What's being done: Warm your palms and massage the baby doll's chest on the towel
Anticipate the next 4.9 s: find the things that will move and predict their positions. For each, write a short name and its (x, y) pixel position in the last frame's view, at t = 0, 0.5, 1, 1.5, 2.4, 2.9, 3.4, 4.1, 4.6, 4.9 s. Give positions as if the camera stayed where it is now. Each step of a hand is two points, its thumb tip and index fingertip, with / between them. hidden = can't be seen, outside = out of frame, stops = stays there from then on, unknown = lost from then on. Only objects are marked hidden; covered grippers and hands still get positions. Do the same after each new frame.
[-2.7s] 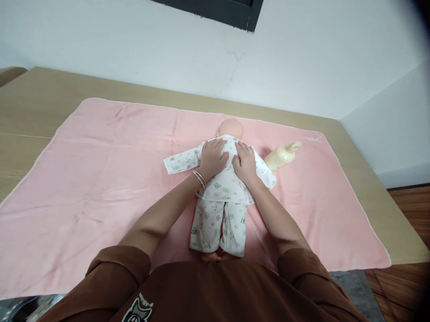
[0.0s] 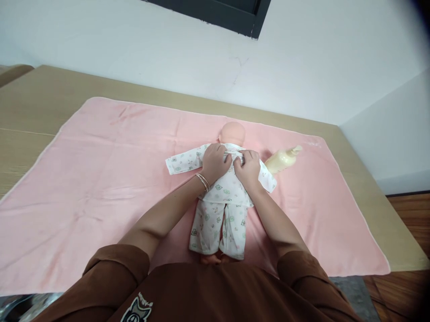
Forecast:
left hand: (228, 155)/(227, 154) (228, 154)/(228, 146) (227, 153)/(227, 145) (227, 153)/(227, 146) (228, 153)/(228, 146) (282, 158)/(287, 164) (278, 146)/(290, 151) (254, 159)/(272, 161) (218, 127)/(242, 130) (223, 133)/(246, 129)
right hand: (239, 157)/(238, 152) (239, 156)/(239, 144) (236, 157)/(237, 143) (234, 159)/(234, 146) (258, 185)/(251, 165) (296, 165)/(302, 146) (294, 157)/(287, 152) (255, 166)/(258, 145) (219, 206)/(222, 166) (216, 207)/(223, 164)

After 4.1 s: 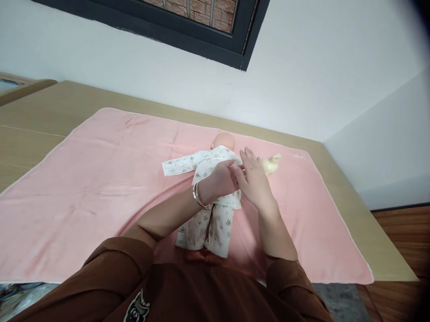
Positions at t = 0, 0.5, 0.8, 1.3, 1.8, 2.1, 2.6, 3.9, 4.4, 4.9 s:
left hand: (237, 161)/(252, 163) (205, 132)/(226, 136) (209, 136)/(229, 136) (228, 151)/(245, 148) (198, 127)/(219, 128) (214, 146)/(218, 146) (213, 154)/(219, 152) (213, 155)/(218, 154) (220, 158)/(220, 152) (220, 159)/(220, 152)
right hand: (236, 166)/(240, 150) (201, 192)/(206, 161) (198, 191)/(205, 157) (229, 163)/(236, 135) (220, 180)/(216, 161) (223, 161)/(223, 151) (220, 163)/(222, 153) (223, 161)/(227, 154) stops

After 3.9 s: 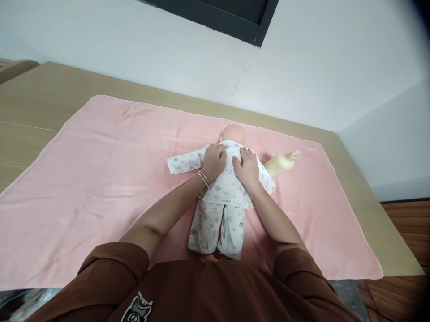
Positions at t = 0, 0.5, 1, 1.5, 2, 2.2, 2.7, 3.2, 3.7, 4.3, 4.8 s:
left hand: (223, 152)/(228, 149) (230, 155)/(230, 148) stops

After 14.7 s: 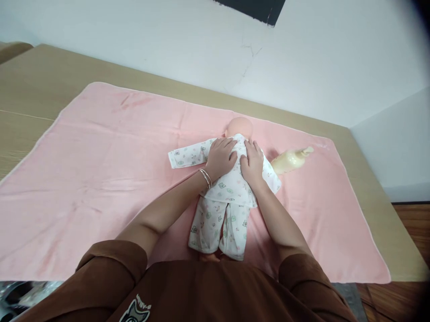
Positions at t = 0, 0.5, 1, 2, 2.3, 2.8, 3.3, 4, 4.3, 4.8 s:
left hand: (235, 152)/(239, 143) (234, 151)/(235, 143) (235, 152)/(236, 147) (235, 147)/(235, 141) (234, 147)/(234, 142) (232, 148)/(235, 142) (232, 149)/(234, 141) (297, 146)/(303, 151) (284, 137)/(294, 146) (288, 139)/(300, 147)
right hand: (244, 156)/(243, 142) (247, 156)/(244, 146) (247, 156)/(244, 147) (244, 155)/(247, 141) (239, 157)/(239, 144) (240, 156)/(239, 143) (239, 156)/(238, 144) (323, 160)/(314, 142) (313, 164)/(297, 151) (309, 163)/(297, 155)

